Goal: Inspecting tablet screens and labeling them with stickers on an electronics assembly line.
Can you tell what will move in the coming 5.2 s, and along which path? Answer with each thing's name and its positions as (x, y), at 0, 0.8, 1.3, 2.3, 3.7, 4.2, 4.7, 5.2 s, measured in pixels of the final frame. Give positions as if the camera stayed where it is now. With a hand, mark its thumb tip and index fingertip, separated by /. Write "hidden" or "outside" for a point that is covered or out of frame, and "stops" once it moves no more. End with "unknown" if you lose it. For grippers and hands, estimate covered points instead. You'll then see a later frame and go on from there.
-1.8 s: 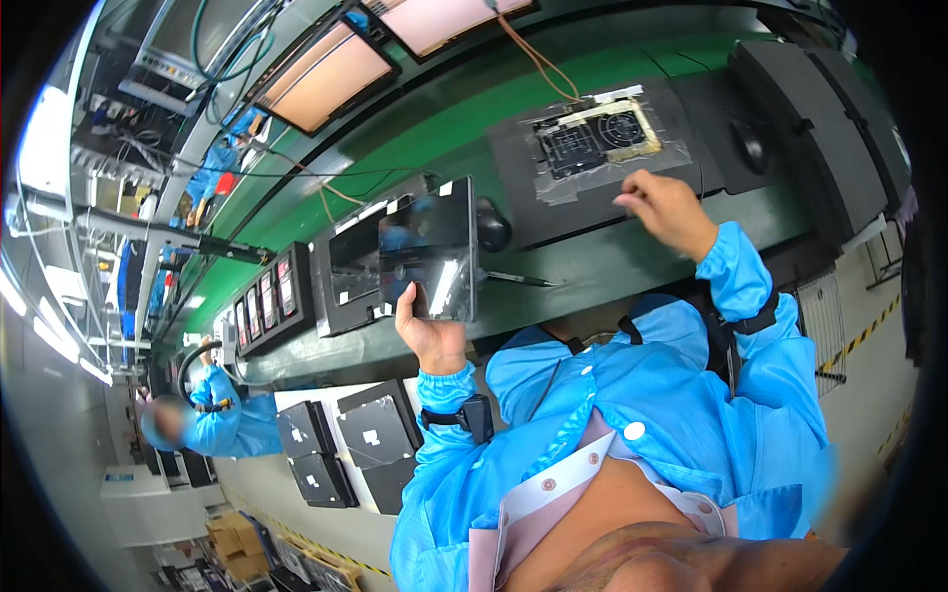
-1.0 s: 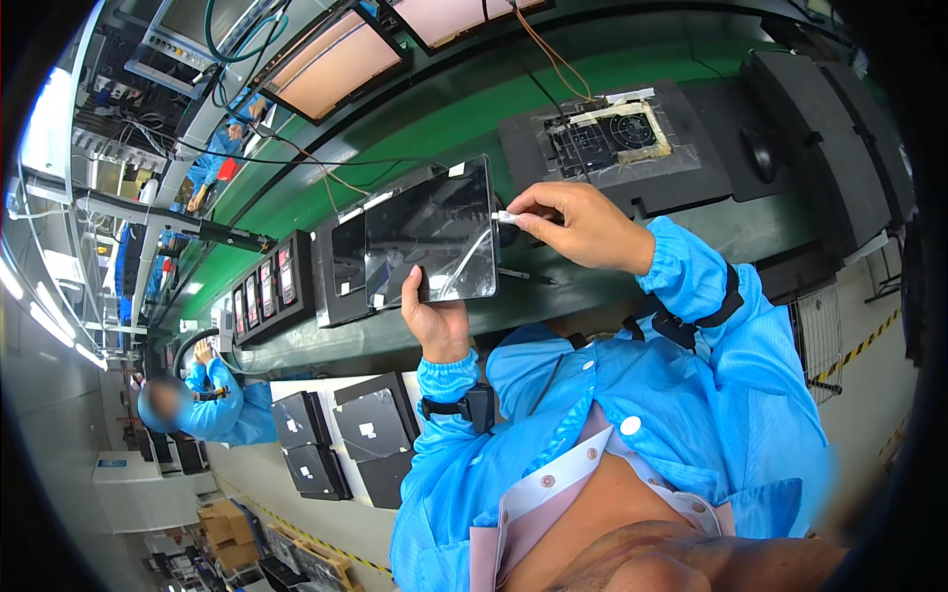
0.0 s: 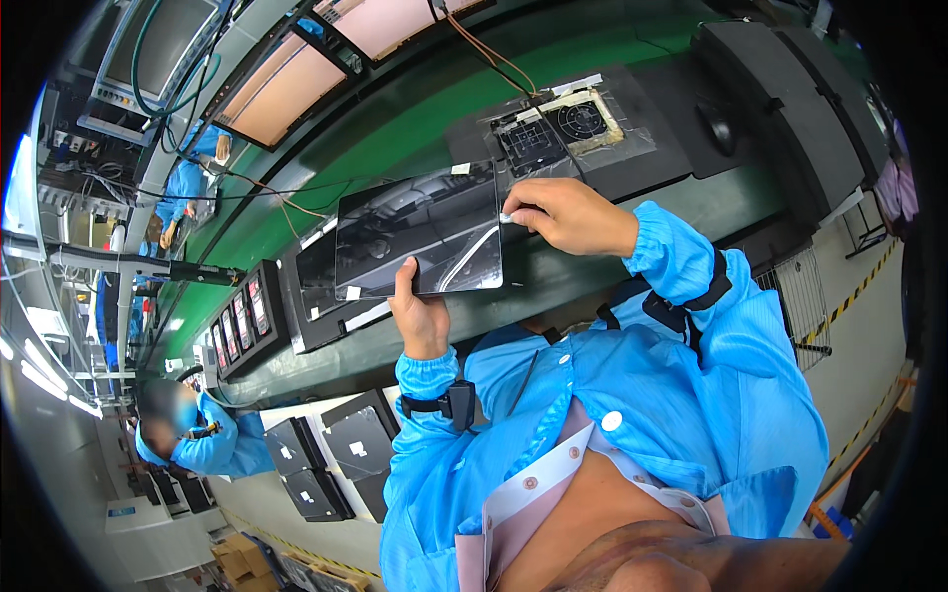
film-wrapped tablet: (421, 234) (518, 163) (571, 139) (573, 137) (563, 133) stops
black cable with white plug: (505, 218) (619, 137) (643, 109) (643, 109) (643, 109) (643, 109) hidden hidden
black foam tray: hidden hidden hidden (790, 102) (786, 318) (770, 307) hidden hidden
left hand: (407, 262)/(408, 252) (511, 213)/(512, 197) (542, 198)/(516, 168) (541, 199)/(507, 159) (492, 278)/(493, 272) (388, 291)/(385, 287) (401, 296)/(372, 291) (402, 439)/(377, 466)
right hand: (515, 219)/(513, 214) (602, 164)/(598, 170) (644, 121)/(635, 135) (635, 163)/(645, 124) (790, 325)/(804, 341) (774, 300)/(788, 295) (484, 299)/(445, 249) (471, 270)/(464, 253)

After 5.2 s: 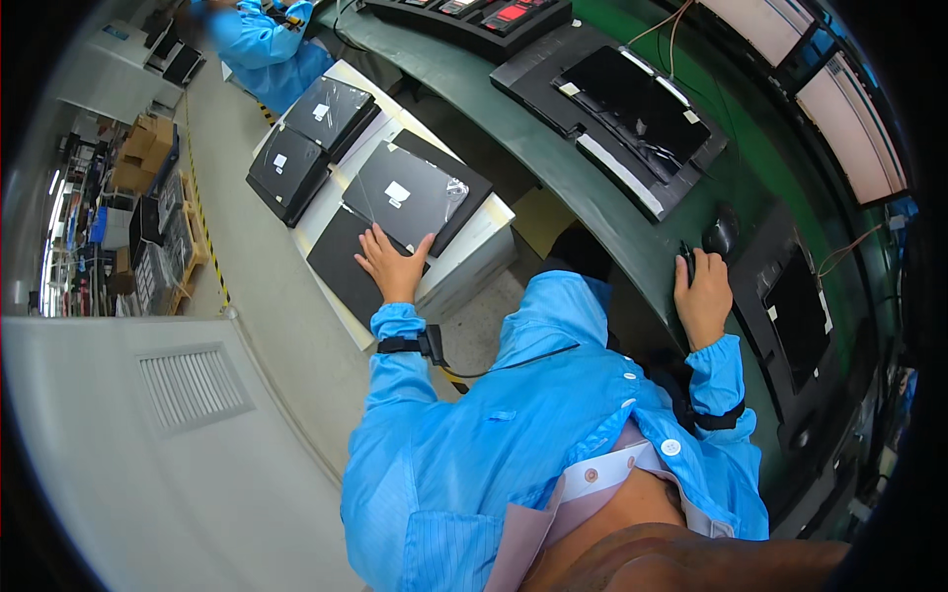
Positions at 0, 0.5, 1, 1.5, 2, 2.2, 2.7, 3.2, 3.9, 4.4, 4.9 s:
film-wrapped tablet: (634, 111) (634, 111) (634, 111) (634, 111) (634, 111) (634, 111) (634, 111) (634, 111) (639, 109) (554, 117) (560, 190)
black pen: (687, 260) (526, 218) (442, 165) (434, 188) (432, 194) (466, 161) (470, 188) (550, 208) (681, 255) (662, 254) (633, 252)
thin black cable: (697, 166) (697, 166) (697, 166) (697, 166) (697, 166) (697, 166) (697, 166) (697, 166) (692, 157) (694, 173) (695, 189)
left hand: (432, 236)/(379, 223) (440, 258)/(408, 230) (448, 251)/(398, 223) (450, 251)/(401, 224) (450, 251)/(400, 224) (452, 254)/(401, 224) (438, 267)/(400, 227) (433, 243)/(405, 210) (620, 170)/(640, 121) (512, 115)/(519, 106) (519, 193)/(521, 172)
right hand: (683, 260)/(696, 248) (517, 209)/(503, 197) (430, 176)/(439, 169) (409, 187)/(413, 187) (408, 194)/(412, 196) (436, 155)/(441, 150) (455, 192)/(453, 167) (557, 215)/(547, 187) (680, 164)/(688, 161) (674, 248)/(694, 224) (610, 245)/(612, 238)

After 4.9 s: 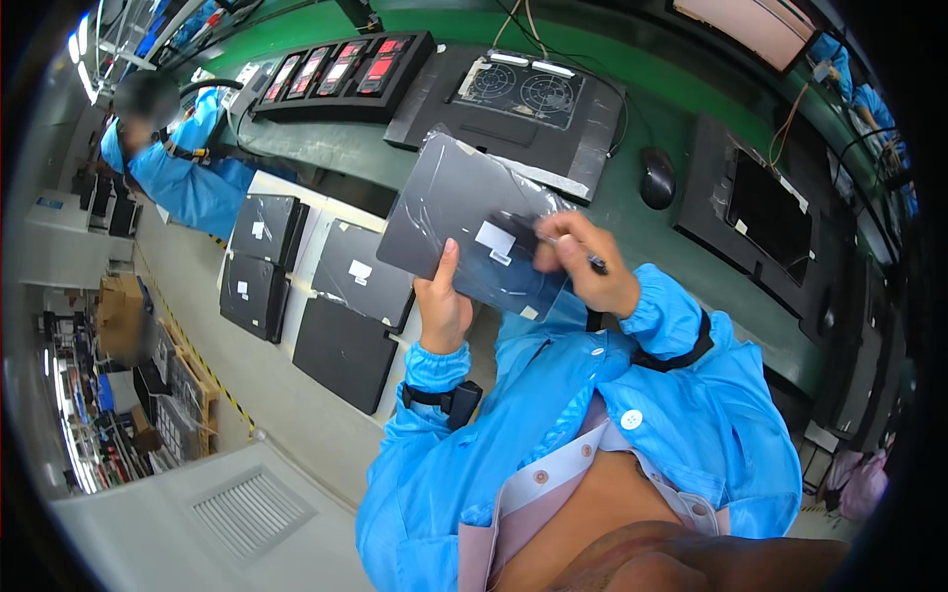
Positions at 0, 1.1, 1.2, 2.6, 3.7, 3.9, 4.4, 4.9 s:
film-wrapped tablet: (477, 226) (335, 352) (335, 353) (349, 342) stops
film-wrapped tablet: hidden hidden hidden (825, 172) (800, 151) (796, 146) (788, 120) (734, 43)
black pen: (570, 249) (605, 199) (606, 200) (614, 218) stops
left hand: (448, 241)/(444, 219) (305, 351)/(317, 343) (305, 352)/(316, 347) (536, 217)/(522, 172) (692, 104)/(690, 105) (735, 93)/(731, 102) (755, 104)/(751, 110) (713, 62)/(710, 57)
right hand: (545, 253)/(546, 245) (596, 224)/(621, 230) (601, 219)/(623, 219) (633, 180)/(647, 157) (793, 165)/(808, 182) (789, 160)/(808, 183) (794, 132)/(787, 148) (762, 81)/(758, 82)

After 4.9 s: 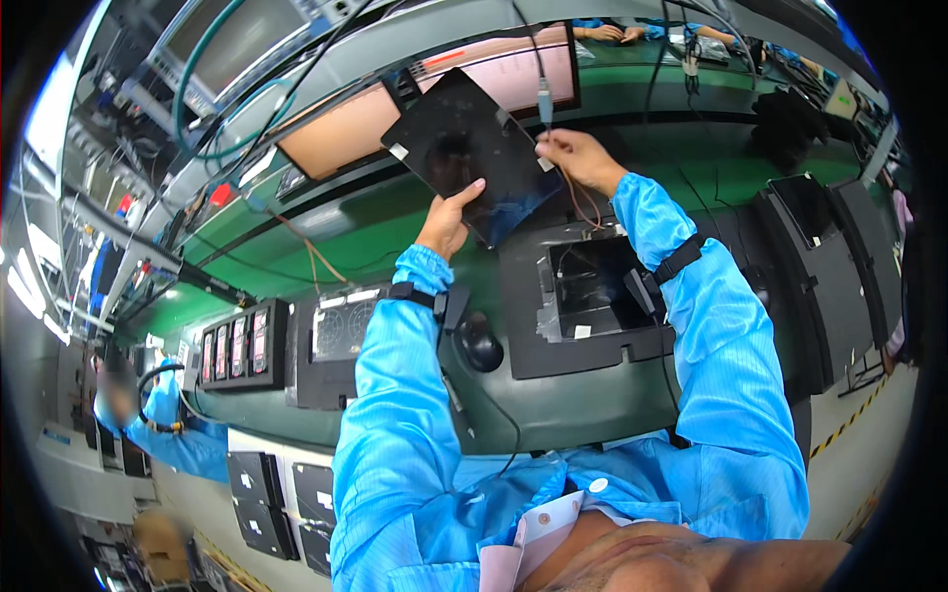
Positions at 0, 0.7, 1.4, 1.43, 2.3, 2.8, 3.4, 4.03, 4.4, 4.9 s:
film-wrapped tablet: (471, 155) (319, 424) (313, 419) (314, 418) (312, 422) (311, 419) (318, 417) (352, 340) (360, 337) (357, 332)
thin black cable: hidden (443, 334) (345, 389) (345, 389) (353, 372) (350, 400) (368, 406) (396, 360) (411, 335) (411, 335)
black foam tray: (303, 361) (303, 361) (303, 361) (303, 361) (303, 361) (303, 361) (303, 361) (303, 361) (303, 361) (400, 231)
left hand: (479, 182)/(480, 174) (317, 441)/(321, 437) (320, 430)/(326, 427) (320, 430)/(326, 427) (314, 438)/(321, 425) (314, 436)/(320, 421) (324, 431)/(331, 414) (365, 340)/(385, 339) (341, 357)/(309, 344) (347, 355)/(311, 341)
right hand: (544, 145)/(544, 146) (453, 340)/(443, 330) (348, 410)/(350, 388) (347, 412)/(351, 388) (348, 381)/(355, 376) (356, 410)/(355, 396) (371, 412)/(372, 399) (412, 373)/(393, 354) (412, 380)/(398, 364) (475, 210)/(506, 193)

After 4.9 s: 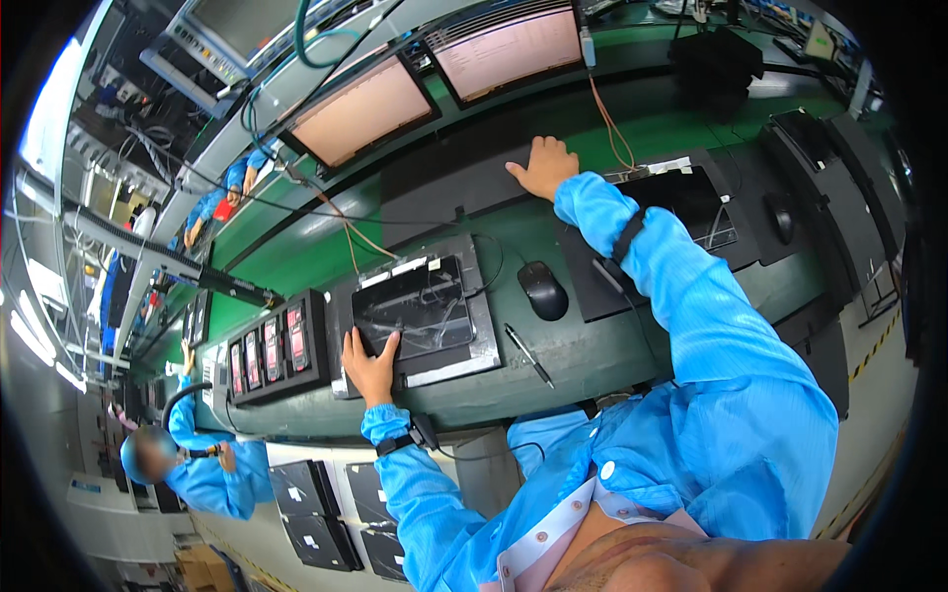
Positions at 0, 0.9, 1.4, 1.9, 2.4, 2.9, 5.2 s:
film-wrapped tablet: (385, 552) (385, 552) (384, 567) (375, 572) (368, 560) stops
film-wrapped tablet: (369, 491) (369, 491) (371, 500) (358, 512) stops
black foam tray: (467, 178) (419, 185) (473, 226) (417, 460) (460, 546) (466, 521) (425, 527)
black foam tray: (378, 525) (378, 525) (378, 533) (366, 541) stops
left hand: (395, 337)/(353, 330) (437, 483)/(415, 485) (443, 503)/(410, 512) (430, 505)/(399, 513) (425, 553)/(396, 554) (550, 540)/(497, 539) (668, 308)/(664, 272)
right hand: (510, 169)/(537, 151) (530, 184)/(542, 144) (704, 280)/(749, 232) (577, 344)/(551, 289) (490, 452)/(474, 432) (483, 445)/(493, 423) (735, 214)/(724, 198)

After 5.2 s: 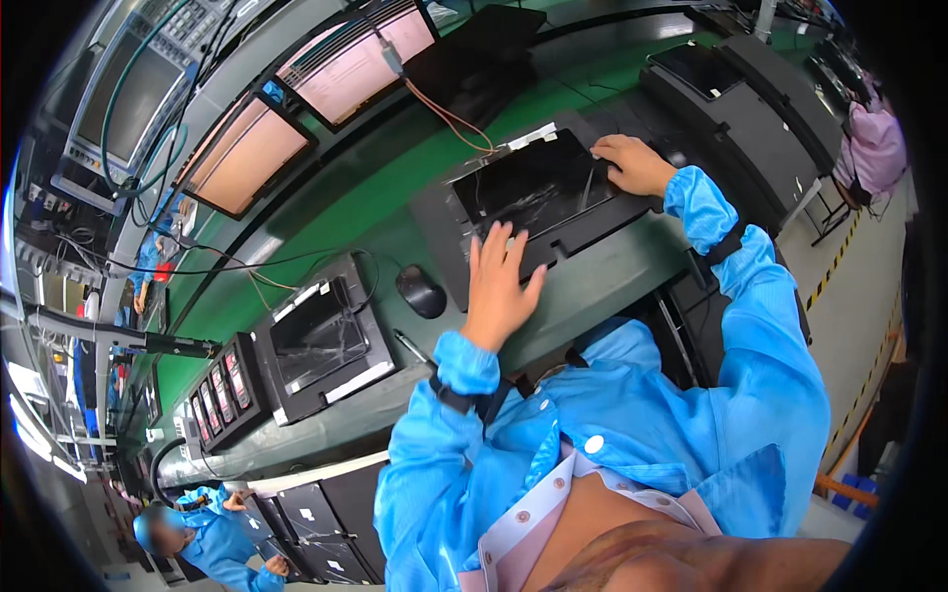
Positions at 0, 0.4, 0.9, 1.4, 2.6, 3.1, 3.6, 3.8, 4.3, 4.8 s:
film-wrapped tablet: (535, 189) (536, 189) (328, 426) (336, 457) (361, 501) (353, 498) stops
film-wrapped tablet: (695, 70) (695, 70) (695, 70) (695, 70) (695, 70) (695, 70) (695, 70) (690, 63) (671, 61) (423, 317)
black pen: (413, 349) (413, 349) (413, 349) (414, 428) (416, 344) (416, 344) (416, 344) (416, 344) (416, 344) hidden
black cable with white plug: (597, 152) (608, 149) (614, 186) (614, 186) (614, 186) (614, 186) (614, 186) (614, 186) (614, 186) hidden
left hand: (538, 282)/(522, 247) (555, 227)/(541, 182) (341, 448)/(330, 426) (376, 453)/(367, 436) (357, 515)/(369, 531) (499, 350)/(495, 349) (500, 336)/(498, 339) (499, 339)/(498, 340) (509, 335)/(504, 323) (425, 351)/(420, 324)
right hand: (612, 165)/(599, 152) (612, 158)/(607, 146) (451, 352)/(461, 329) (403, 438)/(391, 430) (514, 295)/(505, 268) (644, 153)/(653, 129) (654, 136)/(660, 116) (672, 98)/(697, 75) (701, 91)/(701, 73) (621, 197)/(603, 169)

